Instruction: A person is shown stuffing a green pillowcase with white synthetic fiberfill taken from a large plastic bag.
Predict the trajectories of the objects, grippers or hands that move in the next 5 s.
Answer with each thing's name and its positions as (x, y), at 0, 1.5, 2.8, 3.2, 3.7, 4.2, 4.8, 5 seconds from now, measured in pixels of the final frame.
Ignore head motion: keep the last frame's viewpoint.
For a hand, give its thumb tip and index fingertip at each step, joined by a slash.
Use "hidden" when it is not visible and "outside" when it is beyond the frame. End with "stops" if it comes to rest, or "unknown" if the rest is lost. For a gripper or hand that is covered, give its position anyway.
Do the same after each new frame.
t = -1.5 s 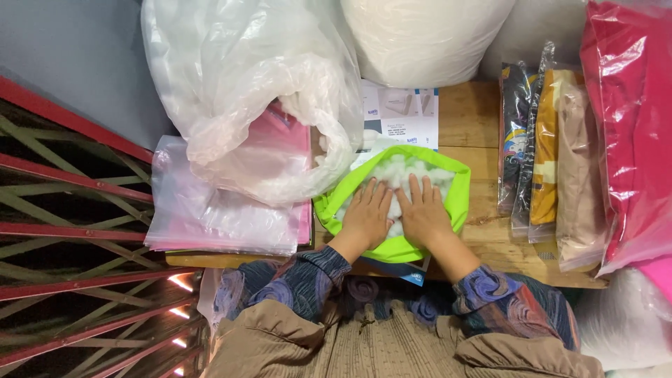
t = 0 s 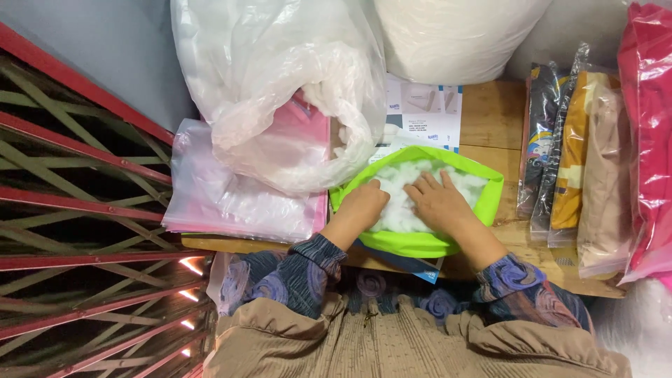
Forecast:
lime green pillowcase: (417, 202) (415, 194) (423, 193) (423, 193) (422, 191) (422, 194) (417, 185) (417, 185)
large clear plastic bag of fiberfill: (281, 84) (281, 84) (281, 84) (281, 84) (281, 84) (281, 84) (280, 56) (287, 48)
left hand: (374, 214)/(377, 204) (414, 196)/(414, 167) (353, 207)/(355, 191) (341, 195)/(347, 192) (422, 206)/(435, 180) (401, 178)/(405, 161) (309, 93)/(308, 91) (307, 97)/(305, 98)
right hand: (412, 208)/(406, 187) (418, 195)/(418, 169) (386, 214)/(376, 195) (399, 201)/(388, 181) (469, 197)/(461, 178) (463, 184)/(457, 170) (294, 79)/(297, 71) (297, 82)/(300, 70)

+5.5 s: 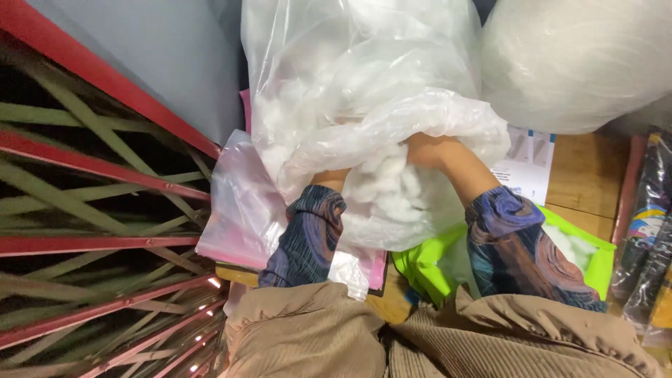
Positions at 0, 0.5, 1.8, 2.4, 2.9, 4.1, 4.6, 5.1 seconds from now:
large clear plastic bag of fiberfill: (368, 105) (362, 105) (387, 112) stops
handful of white fiberfill: (383, 158) (395, 144) (530, 228) (544, 228) (542, 234) (535, 220) (560, 225) (532, 242)
left hand: (375, 132)/(364, 136) (381, 185)/(382, 168) (496, 213)/(494, 207) (488, 239)/(474, 197) (485, 227)/(476, 219) (534, 253)/(501, 190) (516, 226)/(506, 187) (517, 254)/(517, 233)
right hand: (390, 162)/(400, 137) (393, 183)/(389, 172) (564, 224)/(564, 218) (604, 213)/(594, 210) (602, 219)/(584, 207) (540, 227)/(542, 220) (574, 224)/(568, 221) (544, 231)/(534, 226)

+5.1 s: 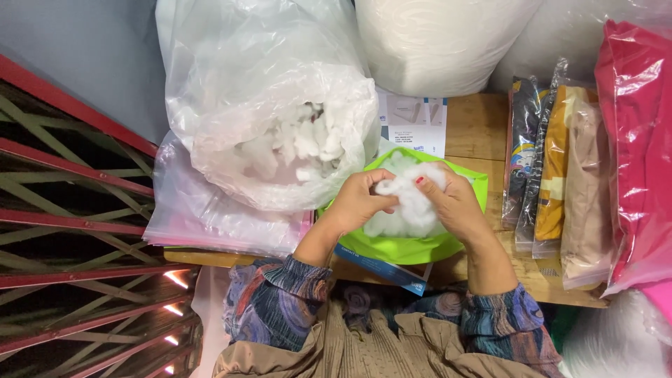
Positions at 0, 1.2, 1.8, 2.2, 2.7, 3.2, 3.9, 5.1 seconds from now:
handful of white fiberfill: (412, 189) (424, 174) (410, 183) (403, 191) hidden hidden hidden hidden
left hand: (401, 202)/(402, 184) (384, 177)/(382, 176) (386, 186)/(392, 161) (397, 222)/(392, 199) (391, 222)/(385, 195) (400, 202)/(402, 173) (401, 199)/(397, 173) (374, 243)/(384, 208)
right hand: (415, 177)/(412, 176) (472, 161)/(469, 164) (436, 183)/(430, 158) (404, 211)/(401, 189) (404, 219)/(414, 187) (404, 201)/(406, 173) (407, 188)/(407, 166) (410, 251)/(396, 206)

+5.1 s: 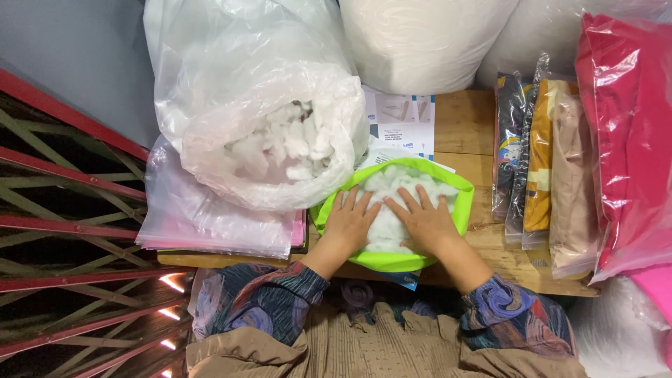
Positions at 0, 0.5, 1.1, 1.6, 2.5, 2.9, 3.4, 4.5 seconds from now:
left hand: (367, 239)/(377, 204) (385, 230)/(394, 191) (383, 219)/(376, 190) (388, 228)/(377, 195) (400, 212)/(407, 182) (386, 214)/(386, 189) (373, 247)/(391, 201) (380, 205)/(376, 186)
right hand: (403, 245)/(388, 201) (410, 229)/(404, 186) (396, 212)/(400, 186) (382, 187)/(386, 158) (405, 202)/(402, 179) (419, 211)/(416, 187) (411, 249)/(398, 205) (414, 202)/(410, 182)

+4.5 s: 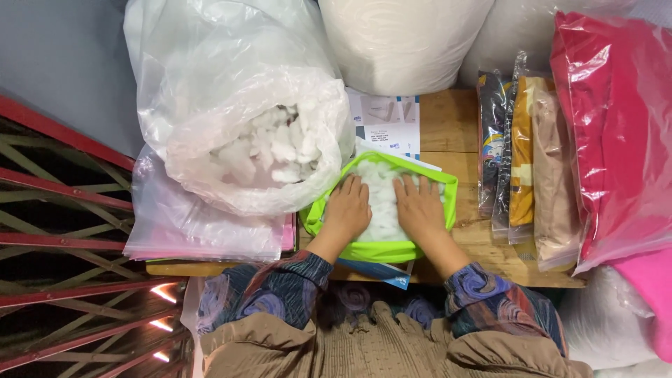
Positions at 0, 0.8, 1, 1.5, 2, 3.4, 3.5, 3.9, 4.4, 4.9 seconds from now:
left hand: (369, 206)/(363, 187) (359, 210)/(356, 187) (374, 201)/(370, 177) (368, 241)/(371, 205) (356, 230)/(376, 203) (370, 217)/(358, 203) (370, 213)/(356, 204) (373, 207)/(368, 198) (380, 199)/(364, 190) (382, 234)/(372, 195)
right hand: (401, 201)/(396, 182) (390, 195)/(379, 180) (383, 196)/(377, 176) (389, 251)/(376, 205) (405, 238)/(397, 196) (373, 191)/(372, 175) (377, 191)/(376, 176) (387, 204)/(386, 187) (392, 199)/(394, 175) (379, 211)/(377, 189)

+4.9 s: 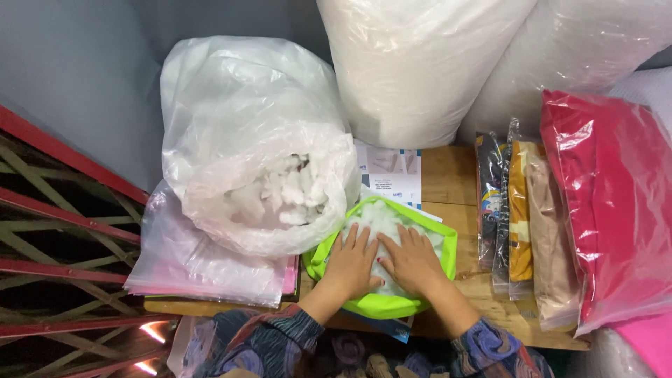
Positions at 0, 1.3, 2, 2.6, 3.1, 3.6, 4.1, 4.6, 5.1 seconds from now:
left hand: (383, 282)/(375, 242) (376, 279)/(377, 241) (378, 268)/(378, 237) (391, 268)/(384, 265) (387, 309)/(382, 296) (376, 255)/(383, 233) (374, 276)/(371, 254) (376, 242)/(382, 214) (376, 268)/(383, 252)
right hand: (381, 258)/(380, 236) (383, 275)/(379, 237) (380, 279)/(375, 246) (420, 270)/(403, 252) (403, 268)/(400, 258) (415, 264)/(402, 233) (415, 280)/(410, 258) (384, 246)/(385, 221) (385, 271)/(388, 231)

